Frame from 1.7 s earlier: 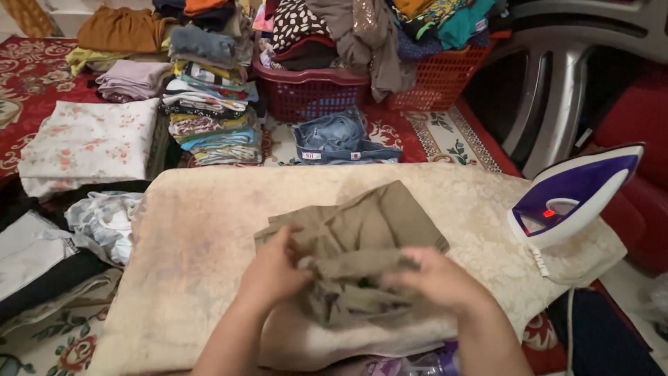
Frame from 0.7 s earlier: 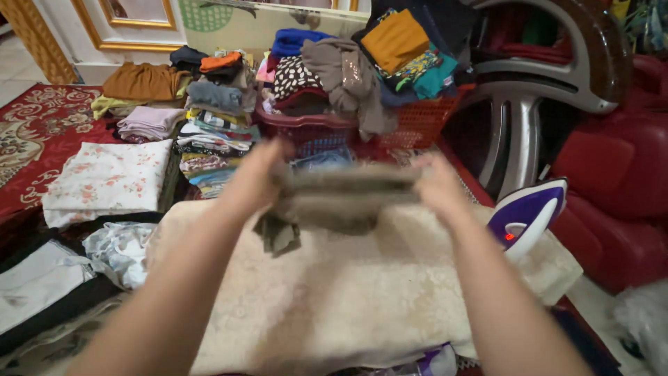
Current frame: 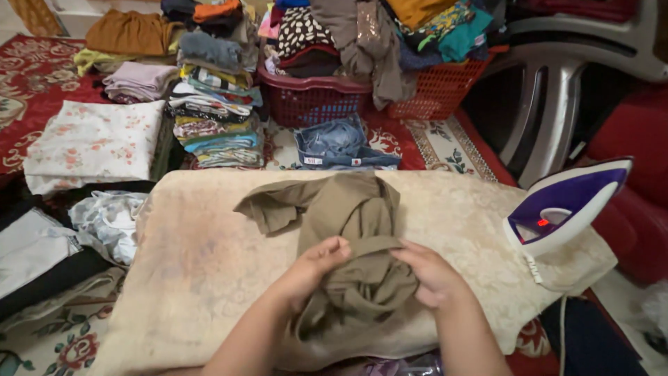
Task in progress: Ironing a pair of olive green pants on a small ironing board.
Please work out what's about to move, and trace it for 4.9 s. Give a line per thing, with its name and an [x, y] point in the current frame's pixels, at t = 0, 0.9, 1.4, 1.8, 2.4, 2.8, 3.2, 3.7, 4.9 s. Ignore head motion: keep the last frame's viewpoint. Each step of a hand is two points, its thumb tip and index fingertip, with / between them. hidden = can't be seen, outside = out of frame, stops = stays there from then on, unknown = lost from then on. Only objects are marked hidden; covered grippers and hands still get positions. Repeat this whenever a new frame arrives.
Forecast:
olive green pants: [350, 245] [356, 255] [356, 261] [356, 267] [347, 222] [347, 248] [316, 236] [321, 238] [315, 240]
left hand: [348, 252]/[350, 255] [337, 268]/[344, 244] [342, 273]/[347, 243] [371, 289]/[360, 250] [214, 191]/[214, 180] [279, 209]/[249, 186] [357, 264]/[351, 237] [355, 264]/[347, 231] [356, 267]/[350, 230]
right hand: [393, 254]/[380, 245] [388, 273]/[385, 248] [392, 269]/[391, 246] [400, 265]/[395, 250] [473, 226]/[481, 222] [418, 232]/[422, 219] [389, 247]/[394, 225] [395, 256]/[396, 225] [385, 259]/[386, 233]

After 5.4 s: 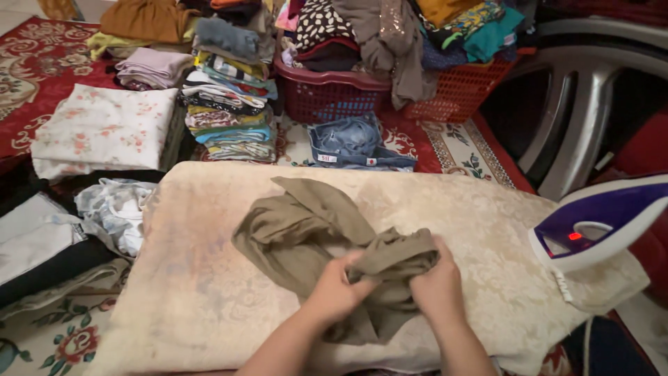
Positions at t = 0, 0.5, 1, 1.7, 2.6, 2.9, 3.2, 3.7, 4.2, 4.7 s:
left hand: [375, 282]/[382, 260] [375, 277]/[381, 250] [362, 274]/[365, 241] [366, 278]/[372, 246] [352, 263]/[351, 239] [369, 271]/[376, 245] [352, 257]/[344, 235] [365, 270]/[363, 246] [360, 275]/[365, 236] [356, 238]/[358, 226]
right hand: [415, 262]/[423, 237] [414, 261]/[423, 242] [400, 259]/[410, 246] [405, 255]/[414, 243] [395, 270]/[398, 253] [409, 259]/[414, 239] [385, 268]/[393, 250] [403, 267]/[408, 251] [400, 267]/[402, 248] [396, 274]/[370, 253]

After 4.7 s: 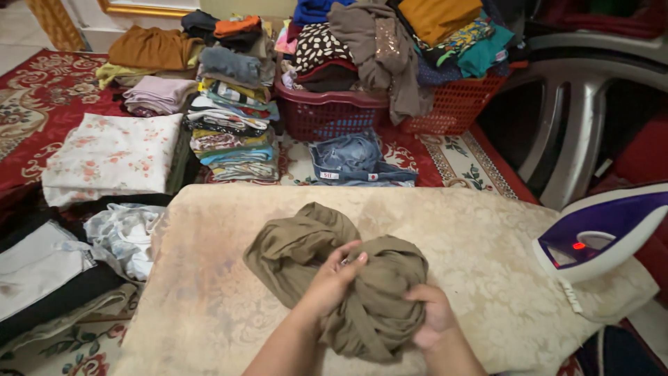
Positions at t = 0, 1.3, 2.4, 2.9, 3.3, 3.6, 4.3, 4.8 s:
olive green pants: [344, 277] [351, 246] [381, 260] [385, 277] [386, 268] [392, 270] stops
left hand: [364, 257]/[365, 244] [284, 229]/[262, 202] [325, 249]/[335, 245] [343, 294]/[346, 262] [327, 255]/[336, 235] [361, 278]/[355, 254] [360, 280]/[360, 252] [362, 274]/[364, 250]
right hand: [405, 292]/[378, 270] [583, 258]/[575, 248] [446, 271]/[449, 229] [415, 280]/[402, 253] [383, 296]/[386, 266] [418, 264]/[407, 250] [423, 270]/[415, 242] [407, 276]/[407, 252]

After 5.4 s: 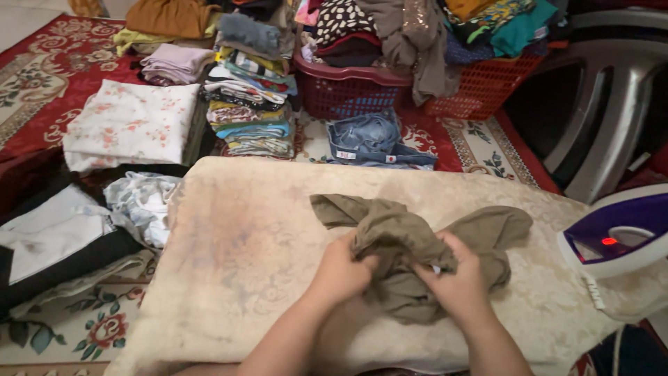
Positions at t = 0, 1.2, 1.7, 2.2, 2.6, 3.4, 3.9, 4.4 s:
olive green pants: [412, 253] [415, 254] [405, 257] [412, 255] [410, 254] [410, 264] [414, 268] [415, 265]
left hand: [382, 260]/[384, 232] [401, 274]/[402, 235] [353, 245]/[348, 207] [384, 266]/[383, 233] [383, 275]/[387, 245] [369, 264]/[371, 227] [381, 270]/[390, 251] [357, 254]/[358, 226]
right hand: [411, 264]/[421, 244] [425, 258]/[429, 229] [411, 270]/[416, 242] [418, 276]/[421, 237] [425, 253]/[425, 232] [414, 276]/[419, 243] [423, 255]/[427, 233] [402, 267]/[405, 244]

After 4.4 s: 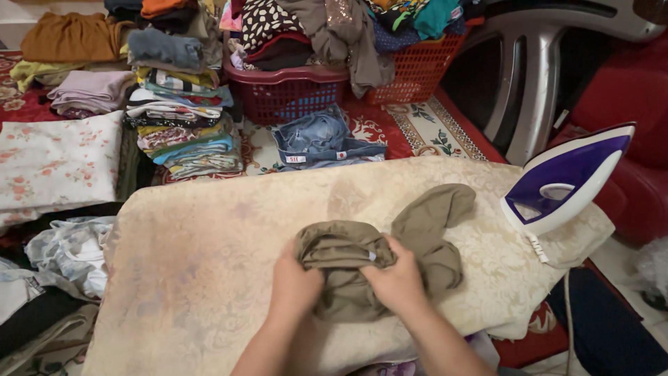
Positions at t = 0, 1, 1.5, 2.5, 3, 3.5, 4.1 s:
olive green pants: [374, 261] [373, 266] [380, 262] [353, 246] [356, 251] [353, 264] [353, 275]
left hand: [315, 262]/[313, 234] [341, 249]/[341, 240] [326, 249]/[316, 233] [312, 236]/[322, 251] [328, 261]/[323, 239] [340, 249]/[328, 235] [332, 293]/[326, 253]
right hand: [362, 265]/[362, 242] [369, 276]/[346, 260] [378, 272]/[349, 251] [357, 259]/[347, 249] [346, 282]/[338, 275] [357, 282]/[350, 260] [376, 281]/[378, 272]

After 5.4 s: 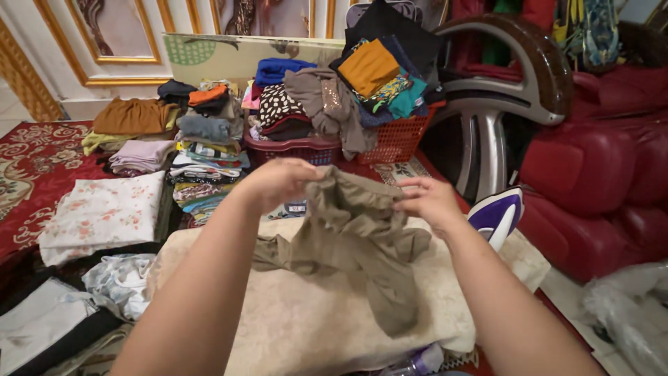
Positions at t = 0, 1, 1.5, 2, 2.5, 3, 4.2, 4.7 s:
olive green pants: [355, 235] [385, 131] [404, 178] [331, 152] [309, 249] [279, 260] [285, 273] [282, 274]
left hand: [319, 172]/[319, 177] [341, 76]/[350, 74] [369, 156]/[382, 108] [258, 92]/[290, 87] [259, 262]/[245, 270] [207, 288]/[184, 279] [300, 270]/[306, 256] [293, 260]/[293, 249]
right hand: [400, 205]/[398, 185] [517, 97]/[494, 83] [500, 120]/[488, 112] [341, 176]/[338, 165] [340, 255]/[340, 255] [368, 232]/[368, 235] [476, 241]/[493, 239] [431, 241]/[438, 239]

